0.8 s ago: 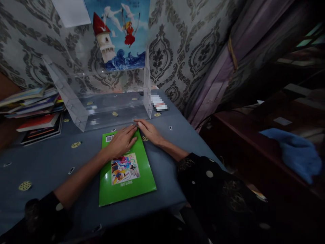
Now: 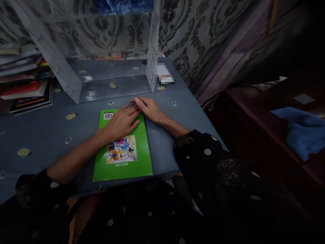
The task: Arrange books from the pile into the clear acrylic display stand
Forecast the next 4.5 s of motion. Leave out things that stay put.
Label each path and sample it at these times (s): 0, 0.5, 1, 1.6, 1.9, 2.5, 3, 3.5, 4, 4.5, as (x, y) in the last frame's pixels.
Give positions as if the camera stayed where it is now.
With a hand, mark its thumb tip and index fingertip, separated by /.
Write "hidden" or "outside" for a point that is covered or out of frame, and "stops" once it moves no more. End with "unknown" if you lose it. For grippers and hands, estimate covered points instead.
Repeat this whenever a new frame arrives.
green Journey to the West book: (122, 146) (122, 142) (116, 154) (104, 153) (103, 148) (106, 150) (101, 146) (122, 141) (125, 138) (126, 139)
left hand: (140, 121)/(144, 112) (150, 176)/(156, 153) (139, 184)/(149, 168) (107, 203)/(123, 157) (132, 201)/(121, 139) (121, 197)/(131, 170) (115, 194)/(128, 158) (135, 91)/(123, 100) (102, 113)/(105, 110) (103, 120)/(106, 112)
right hand: (134, 98)/(129, 104) (129, 106)/(128, 109) (129, 125)/(126, 120) (143, 157)/(133, 132) (142, 142)/(132, 130) (142, 124)/(130, 119) (140, 135)/(131, 130) (139, 142)/(135, 139) (145, 124)/(140, 117) (133, 117)/(132, 107)

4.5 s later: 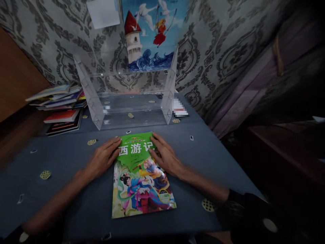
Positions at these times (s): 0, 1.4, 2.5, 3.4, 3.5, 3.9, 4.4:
green Journey to the West book: (140, 174) (141, 175) (140, 175) (138, 166) stops
left hand: (120, 150)/(124, 141) (150, 142)/(155, 136) (151, 141)/(157, 136) (146, 134)/(152, 129) (146, 135)/(152, 129) (147, 136)/(154, 131) (148, 141)/(156, 137)
right hand: (149, 149)/(147, 138) (153, 149)/(150, 133) (160, 211)/(148, 182) (153, 197)/(148, 155) stops

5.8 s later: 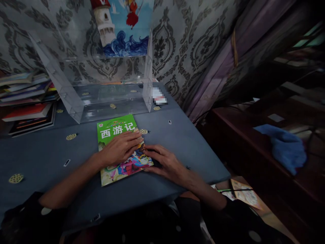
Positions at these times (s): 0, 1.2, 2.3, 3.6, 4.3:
left hand: (138, 147)/(144, 141) (144, 171)/(152, 163) (128, 190)/(139, 173) (98, 204)/(112, 184) (107, 185)/(114, 170)
right hand: (144, 169)/(140, 153) (149, 168)/(145, 155) (150, 169)/(142, 164) (100, 146)/(94, 137) (125, 132)/(123, 123)

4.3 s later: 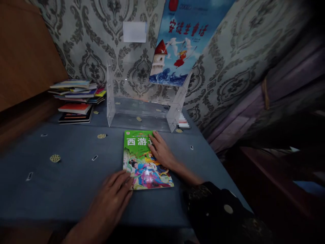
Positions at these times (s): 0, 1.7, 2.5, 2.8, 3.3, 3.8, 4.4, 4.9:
green Journey to the West book: (145, 159) (151, 154) (154, 123) (155, 164) (153, 171) (174, 163) (170, 160) (168, 161)
left hand: (129, 191)/(137, 178) (135, 119)/(141, 123) (137, 107)/(136, 111) (144, 164)/(144, 159) (135, 179)/(154, 173) (160, 168)/(172, 164) (155, 168)/(170, 162) (147, 160)/(154, 144)
right hand: (148, 145)/(147, 135) (173, 145)/(168, 134) (187, 123)/(171, 117) (180, 175)/(170, 156) (169, 191)/(161, 167) (188, 175)/(181, 157) (191, 166)/(176, 154) (176, 148)/(171, 142)

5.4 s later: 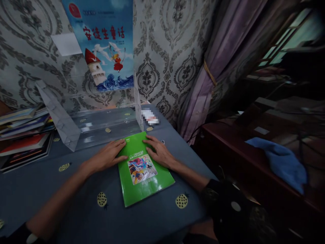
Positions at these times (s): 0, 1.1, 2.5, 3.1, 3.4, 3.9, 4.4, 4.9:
left hand: (126, 157)/(127, 143) (146, 142)/(150, 136) (166, 191)/(171, 177) (151, 204)/(164, 190) (137, 206)/(153, 195) (128, 206)/(145, 196) (128, 205)/(144, 195) (131, 200)/(143, 187)
right hand: (147, 148)/(141, 141) (150, 145)/(144, 141) (178, 185)/(166, 175) (177, 191)/(168, 183) (177, 191)/(168, 183) (162, 207)/(150, 189) (163, 199)/(152, 179) (158, 191)/(150, 169)

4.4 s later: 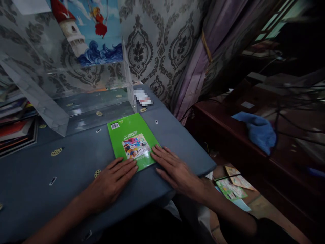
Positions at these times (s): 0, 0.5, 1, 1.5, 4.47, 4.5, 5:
green Journey to the West book: (135, 144) (134, 144) (134, 143) (133, 145) (64, 132) (64, 131) (93, 122)
left hand: (126, 177)/(140, 168) (128, 174)/(138, 162) (127, 169)/(134, 152) (126, 172)/(133, 152) outside/(41, 111) outside/(43, 108) (57, 99)/(74, 109)
right hand: (157, 170)/(147, 155) (152, 164)/(144, 146) (150, 163)/(143, 142) (150, 166)/(143, 141) (78, 70)/(99, 100) (79, 68)/(99, 98) (108, 74)/(111, 93)

